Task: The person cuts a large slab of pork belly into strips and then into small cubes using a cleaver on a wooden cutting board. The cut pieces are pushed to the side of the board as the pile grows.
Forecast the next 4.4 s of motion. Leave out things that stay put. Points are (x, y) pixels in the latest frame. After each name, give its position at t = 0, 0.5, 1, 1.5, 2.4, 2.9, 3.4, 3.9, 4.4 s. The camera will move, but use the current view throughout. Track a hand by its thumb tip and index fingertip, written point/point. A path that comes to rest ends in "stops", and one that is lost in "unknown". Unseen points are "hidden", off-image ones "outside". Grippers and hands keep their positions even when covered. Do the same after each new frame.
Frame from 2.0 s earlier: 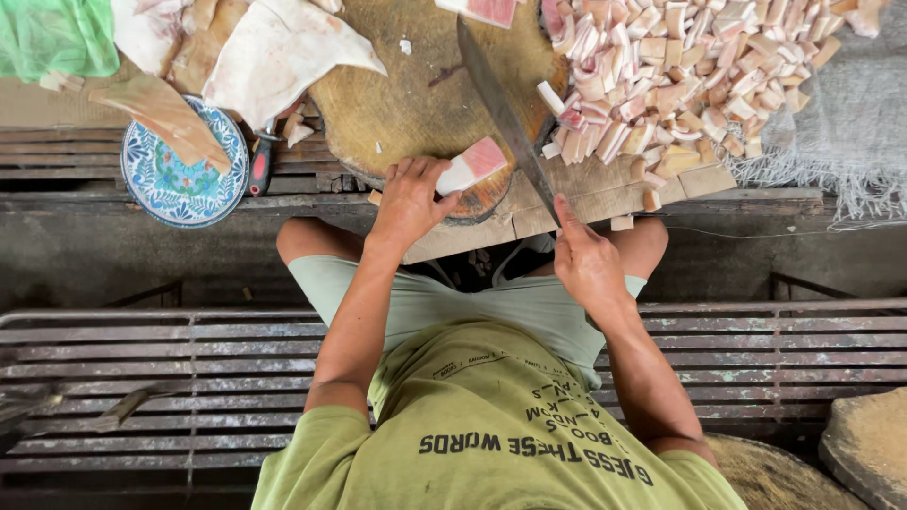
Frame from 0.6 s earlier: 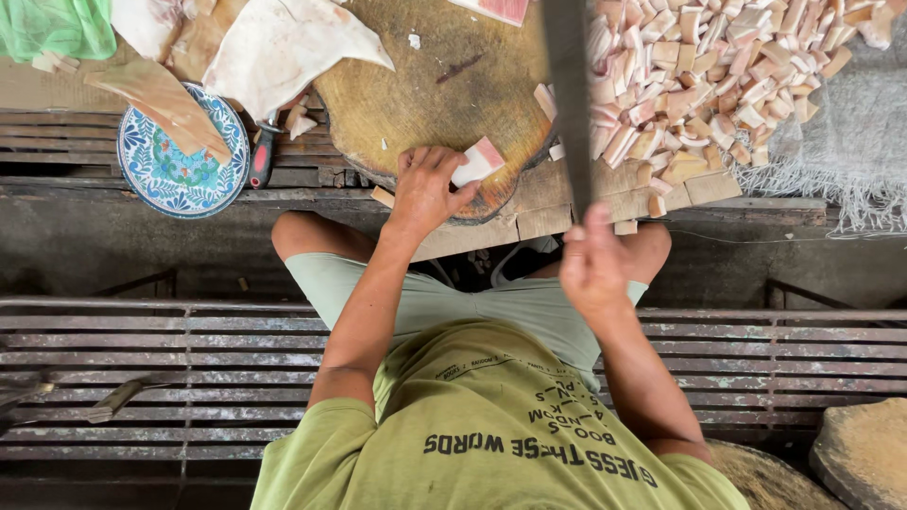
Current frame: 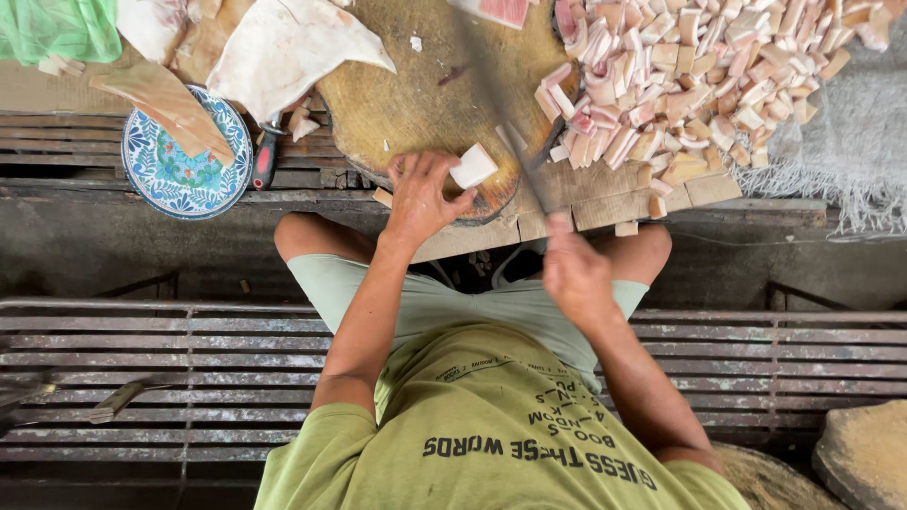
long steel cleaver: (507, 125) (549, 111) (501, 132) (596, 95) (554, 118) (518, 137) (561, 91) (604, 89) (604, 93)
short pink and white pork strip: (496, 9) (496, 9) (496, 9) (496, 9) (495, 152) (491, 155) (482, 158) stops
left hand: (472, 192)/(456, 167) (470, 196)/(444, 168) (434, 172)/(430, 157) (436, 46)/(452, 5) (474, 176)/(474, 140) (476, 181)/(471, 148) (458, 196)/(463, 168) (464, 189)/(466, 172) (466, 187)/(466, 172)
right hand: (558, 248)/(559, 217) (562, 246)/(573, 212) (556, 251)/(560, 213) (613, 209)/(633, 175) (578, 239)/(591, 199) (569, 242)/(570, 200) (575, 237)/(589, 202) (589, 231)/(604, 198) (594, 235)/(612, 201)

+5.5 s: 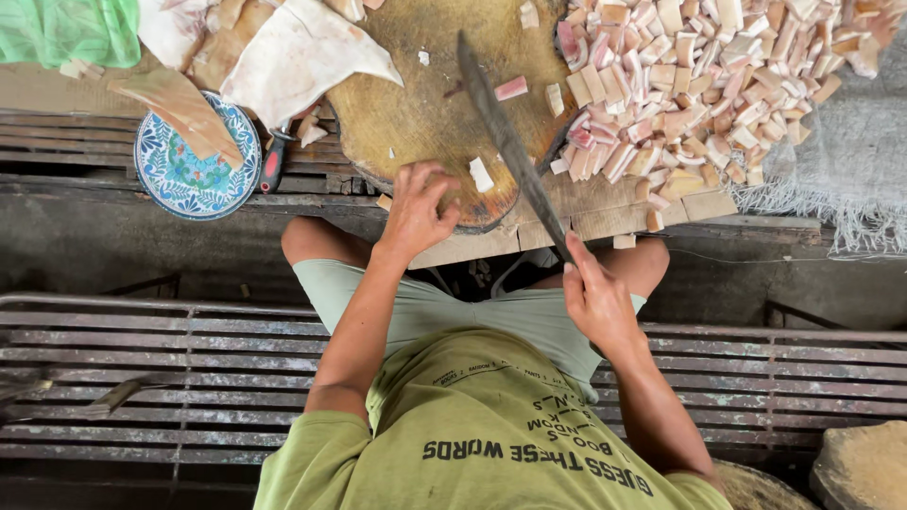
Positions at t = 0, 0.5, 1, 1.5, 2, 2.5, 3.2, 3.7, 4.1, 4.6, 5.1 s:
long steel cleaver: (512, 149) (639, 60) (508, 117) (502, 116) (490, 122) (578, 89) (509, 136) (523, 136) (515, 135) (500, 181) (485, 155)
large white pork belly slab: (300, 60) (300, 60) (300, 60) (300, 60) (285, 49) (406, 37) (479, 113) (479, 134) (473, 149) (461, 167) (460, 165)
left hand: (452, 204)/(455, 187) (465, 178)/(470, 167) (462, 170)/(463, 146) (285, 107)/(268, 123) (283, 75)/(284, 76) (423, 87)/(406, 79) (442, 124)/(382, 99) (445, 147)/(422, 138) (440, 170)/(415, 155) (438, 178)/(415, 157) (435, 192)/(418, 174)
right hand: (567, 268)/(570, 232) (645, 167)/(659, 142) (535, 206)/(541, 192) (507, 228)/(506, 236) (510, 231)/(502, 226) (567, 217)/(555, 218) (556, 236)/(566, 235) (561, 244)/(570, 245) (572, 243)/(581, 244) (567, 260)/(582, 264) (540, 246)/(552, 247)

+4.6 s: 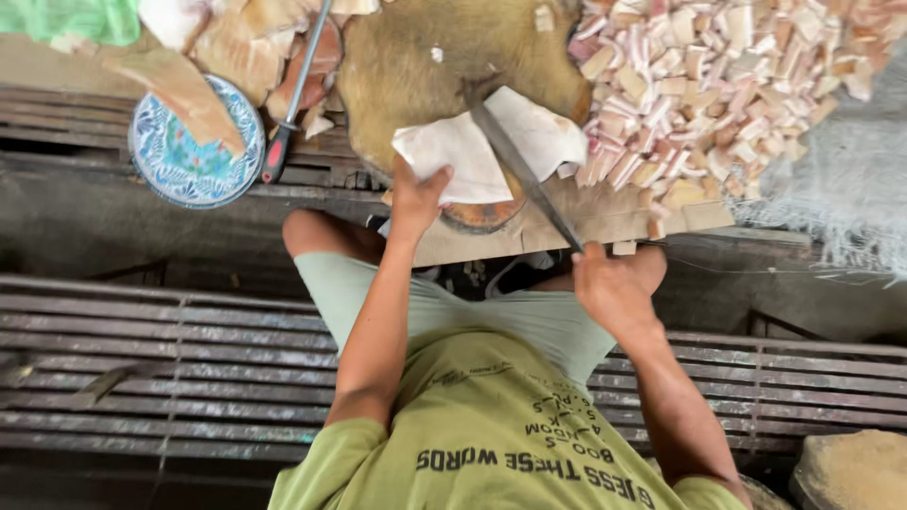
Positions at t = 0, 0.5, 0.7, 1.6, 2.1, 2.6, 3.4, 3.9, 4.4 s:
long steel cleaver: (516, 164) (502, 136) (550, 99) (542, 125) (502, 132) (761, 104) (500, 136) (494, 145) (522, 111)
large white pork belly slab: (482, 146) (482, 143) (479, 148) (478, 121) (469, 134) (476, 133) (463, 164) (455, 167) (473, 145)
left hand: (453, 156)/(430, 133) (449, 171)/(432, 151) (447, 175)/(431, 156) (466, 143)/(442, 106) (468, 157)/(438, 126) (470, 157)/(440, 118) (465, 185)/(441, 150) (463, 188)/(441, 143) (472, 168)/(443, 150)
right hand: (578, 249)/(593, 254) (552, 234)/(564, 236) (587, 227)/(594, 232) (575, 225)/(583, 226) (553, 238)/(565, 236) (613, 231)/(625, 237) (556, 241)/(566, 241) (549, 240)/(563, 239) (558, 225)/(567, 222)

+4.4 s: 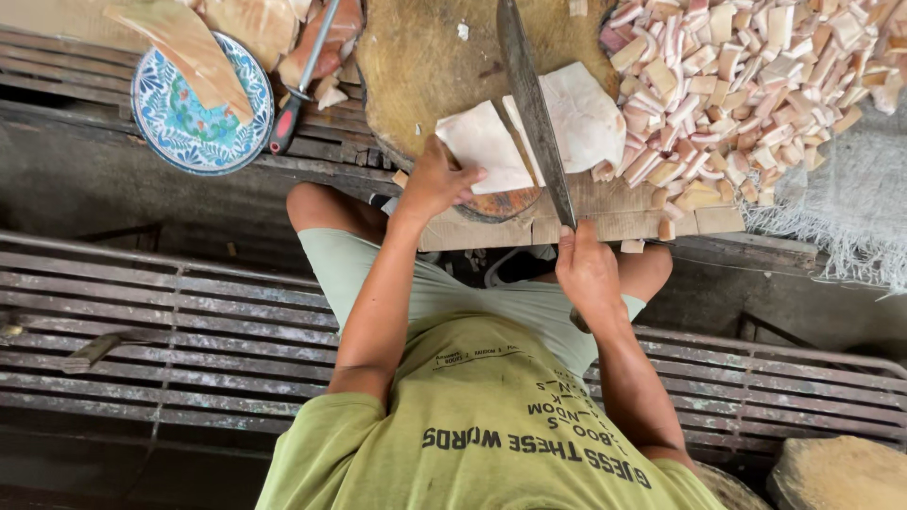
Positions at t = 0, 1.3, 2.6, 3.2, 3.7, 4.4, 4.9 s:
long steel cleaver: (534, 116) (489, 120) (673, 134) (644, 139) (536, 134) (553, 132) (586, 114)
large white pork belly slab: (482, 147) (492, 176) (393, 68) stops
half slab of white pork belly: (582, 118) (582, 118) (582, 118) (532, 141) (490, 167) stops
white pork belly strip: (522, 137) (538, 128) (450, 46) (463, 53) stops
white pork belly strip: hidden (511, 126) (431, 70) stops
left hand: (480, 171)/(450, 150) (497, 166)/(488, 140) (561, 113)/(528, 51) (492, 139)/(468, 128) (465, 189)/(439, 151) stops
right hand: (564, 233)/(572, 230) (531, 221)/(545, 223) (638, 238)/(623, 245) (614, 246)/(618, 231) (562, 253)/(573, 211) (577, 254)/(587, 212) (602, 251)/(622, 209)

